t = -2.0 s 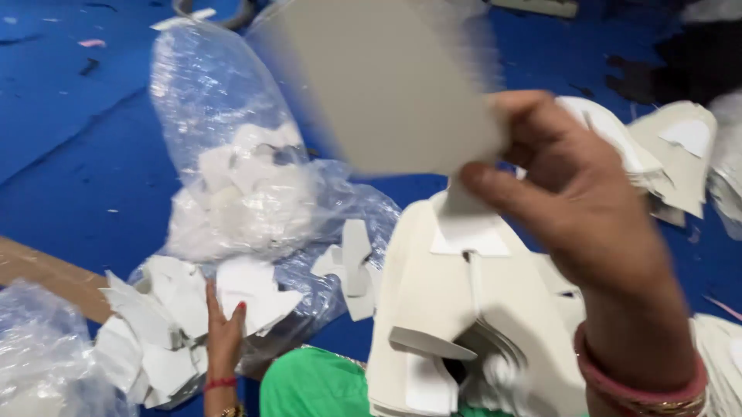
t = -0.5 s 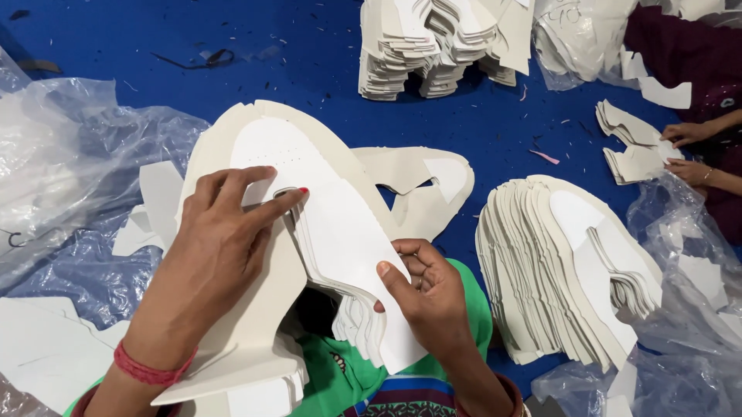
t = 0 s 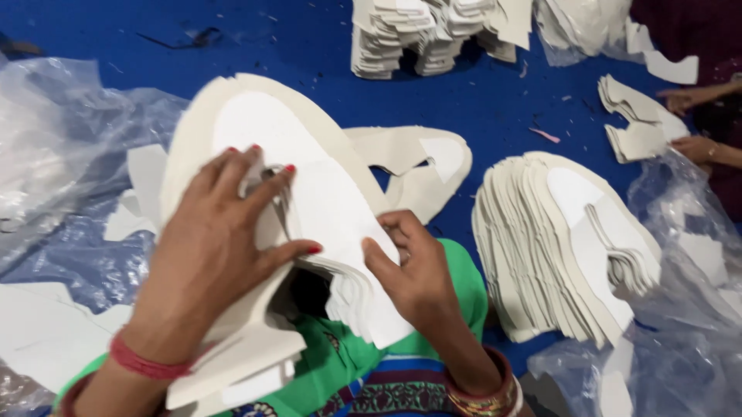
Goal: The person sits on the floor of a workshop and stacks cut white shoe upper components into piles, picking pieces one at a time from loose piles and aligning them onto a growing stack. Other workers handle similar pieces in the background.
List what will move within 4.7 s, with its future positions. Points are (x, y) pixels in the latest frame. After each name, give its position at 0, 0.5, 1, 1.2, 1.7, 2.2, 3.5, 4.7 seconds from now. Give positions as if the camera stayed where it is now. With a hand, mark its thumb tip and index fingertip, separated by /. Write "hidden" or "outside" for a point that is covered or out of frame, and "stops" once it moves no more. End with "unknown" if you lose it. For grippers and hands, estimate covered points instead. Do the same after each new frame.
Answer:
stack of cream shoe uppers: (267, 226) (284, 226) (286, 226) (284, 225) (282, 237) (230, 243) (239, 243) (282, 226)
white side panel: (336, 237) (333, 222) (335, 223) (335, 221) (344, 248) (317, 238) (320, 233) (364, 248)
small bunch of white panels: (52, 330) (52, 330) (52, 330) (52, 330) (52, 330) (49, 330) (53, 339) outside
left hand: (317, 249)/(287, 169) (299, 236)/(271, 158) (304, 236)/(276, 157) (308, 236)/(278, 156) (288, 242)/(263, 152) (25, 348)/outside (3, 324)/outside outside
right hand: (363, 245)/(371, 224) (382, 313)/(374, 301) (382, 322)/(378, 311) (382, 322)/(382, 311) (286, 237)/(299, 149) (279, 239)/(294, 174) (288, 232)/(298, 176) outside

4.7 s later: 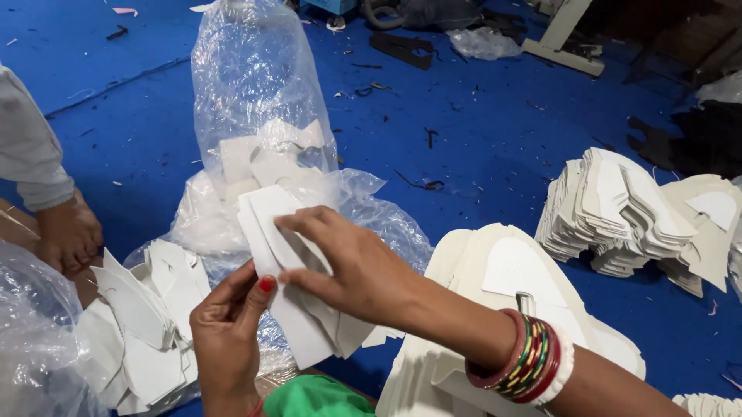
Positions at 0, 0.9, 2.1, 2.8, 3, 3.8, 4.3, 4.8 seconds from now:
white side panel: (304, 261) (465, 101) (531, 263) (485, 327) (487, 326) (491, 334) stops
small bunch of white panels: (288, 284) (288, 298) hidden (384, 296) stops
left hand: (270, 280)/(263, 258) (260, 289)/(251, 276) (501, 303)/(436, 207) (451, 341)/(450, 311) (443, 342)/(444, 315) (458, 349)/(459, 319) stops
right hand: (284, 282)/(282, 217) (501, 101)/(499, 97) (620, 328)/(599, 282) (553, 292)/(545, 256) (553, 292)/(546, 260) (542, 296)/(532, 269) (541, 298)/(532, 271) (535, 303)/(520, 289)

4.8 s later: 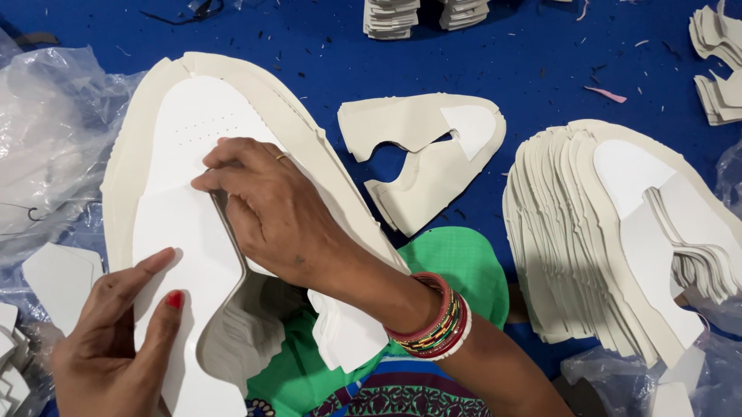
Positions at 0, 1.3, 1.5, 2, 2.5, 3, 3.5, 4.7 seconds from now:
stack of cream shoe uppers: (230, 220) (222, 222) (230, 218) (214, 211) (202, 212) (231, 236) (189, 279) (201, 312)
white side panel: (191, 272) (182, 290) (190, 288) (177, 266) (160, 267) (180, 268) (154, 297) (151, 403)
cream shoe upper with white toe cap: (425, 148) (425, 148) (425, 148) (425, 148) (425, 148) (427, 143) (428, 153) (133, 273)
left hand: (174, 300)/(166, 264) outside/(194, 392) outside/(190, 404) (288, 304)/(191, 237) (215, 303)/(151, 232) (223, 306)/(57, 219) (216, 288)/(101, 198) (96, 317)/(89, 280)
right hand: (233, 192)/(204, 183) (187, 256)/(177, 200) (191, 256)/(178, 200) (212, 232)/(191, 186) (217, 203)/(193, 186) (432, 168)/(459, 175) (467, 111)/(481, 101) (293, 155)/(297, 94)

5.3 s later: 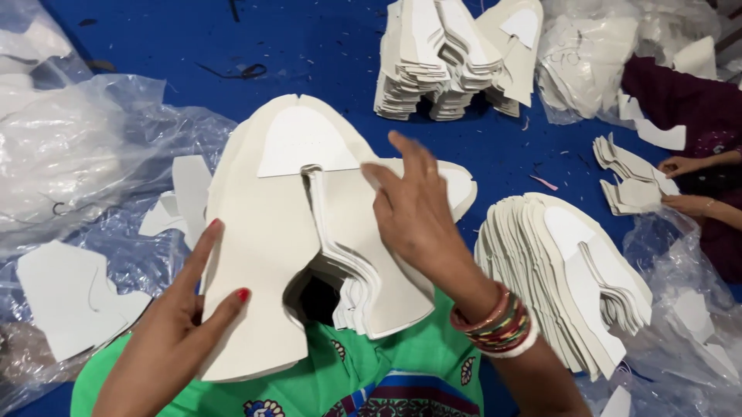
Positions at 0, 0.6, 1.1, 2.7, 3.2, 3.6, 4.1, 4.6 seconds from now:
stack of cream shoe uppers: (311, 249) (296, 222) (269, 237) (358, 256) stops
cream shoe upper with white toe cap: (307, 226) (300, 208) (287, 229) (313, 221) stops
white side panel: hidden hidden hidden outside (52, 63) (171, 141) (102, 222) (423, 180)
small bunch of white panels: (72, 295) (72, 295) (72, 295) hidden hidden (109, 270) stops
left hand: (243, 301)/(209, 231) (254, 293)/(224, 227) (242, 322)/(197, 261) unknown
right hand: (379, 190)/(365, 163) (336, 187)/(312, 157) (263, 185)/(256, 135) (77, 291)/(50, 253) (167, 102)/(157, 76) (191, 184)/(188, 151) (196, 161)/(176, 141) (427, 188)/(415, 164)

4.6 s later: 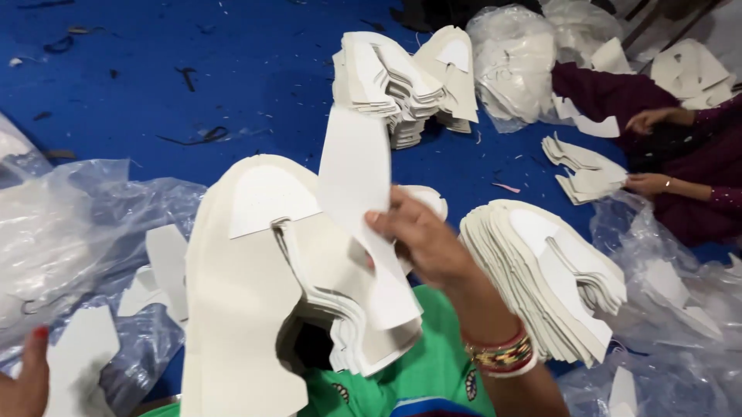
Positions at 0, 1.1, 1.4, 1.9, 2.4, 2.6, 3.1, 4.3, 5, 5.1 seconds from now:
stack of cream shoe uppers: (284, 290) (265, 283) (264, 279) (266, 269) (260, 264) (259, 260) (262, 262) (294, 273) (245, 295) (238, 292)
white side panel: (365, 214) (319, 272) (320, 271) (320, 266) (330, 263) (331, 259) (337, 262) (354, 276) (275, 276) (259, 277)
left hand: (42, 334)/(15, 344) (239, 243)/(273, 216) (235, 249)/(276, 219) (258, 246)/(279, 218) (302, 273)/(281, 215) (300, 272)/(281, 215) (300, 271)/(283, 212) (287, 254)/(291, 210) (172, 281)/(156, 284) (170, 278)/(155, 291)
right hand: (368, 221)/(357, 201) (341, 259)/(336, 257) (340, 257)/(336, 258) (335, 255)/(333, 257) (330, 282)/(338, 247) (359, 321)/(356, 256) (369, 341)/(361, 326) (305, 276)/(313, 216) (288, 294)/(299, 230) (278, 292)/(289, 229)

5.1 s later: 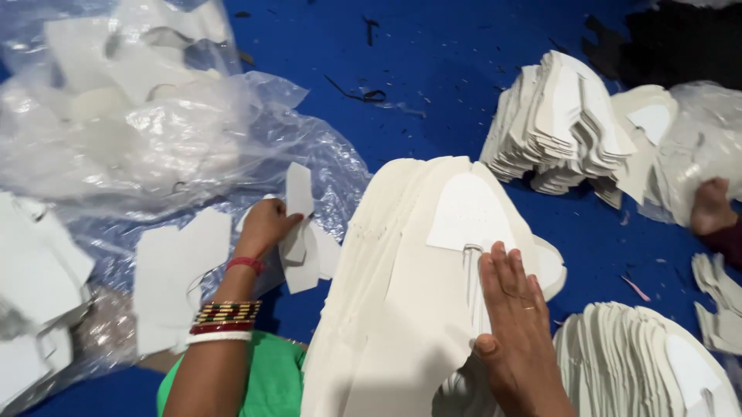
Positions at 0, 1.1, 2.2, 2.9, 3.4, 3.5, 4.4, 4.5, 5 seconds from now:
stack of cream shoe uppers: (423, 301) (444, 327) (427, 350) (427, 350) (427, 350) (427, 350) (447, 313) (460, 307) (475, 295)
white side panel: (504, 324) (550, 376) outside stops
white side panel: hidden (193, 237) (193, 216) (151, 233) (59, 244) (74, 251) (358, 268) (379, 290) (401, 303)
white side panel: hidden hidden (226, 222) (258, 112) (280, 235) (290, 279) hidden hidden hidden
left hand: (302, 218)/(282, 221) (211, 232)/(193, 220) (168, 216)/(184, 188) (118, 223)/(120, 205) (72, 254)/(24, 200) (85, 244)/(39, 201) (336, 285)/(327, 224) (360, 295)/(351, 242) (351, 301)/(338, 257)
right hand: (483, 335)/(489, 257) (533, 339)/(511, 263) (208, 355)/(245, 249) (342, 91)/(328, 82) (295, 246)/(280, 216) (294, 260)/(268, 223) (462, 274)/(468, 223) (474, 272)/(479, 221) (488, 265)/(501, 214)

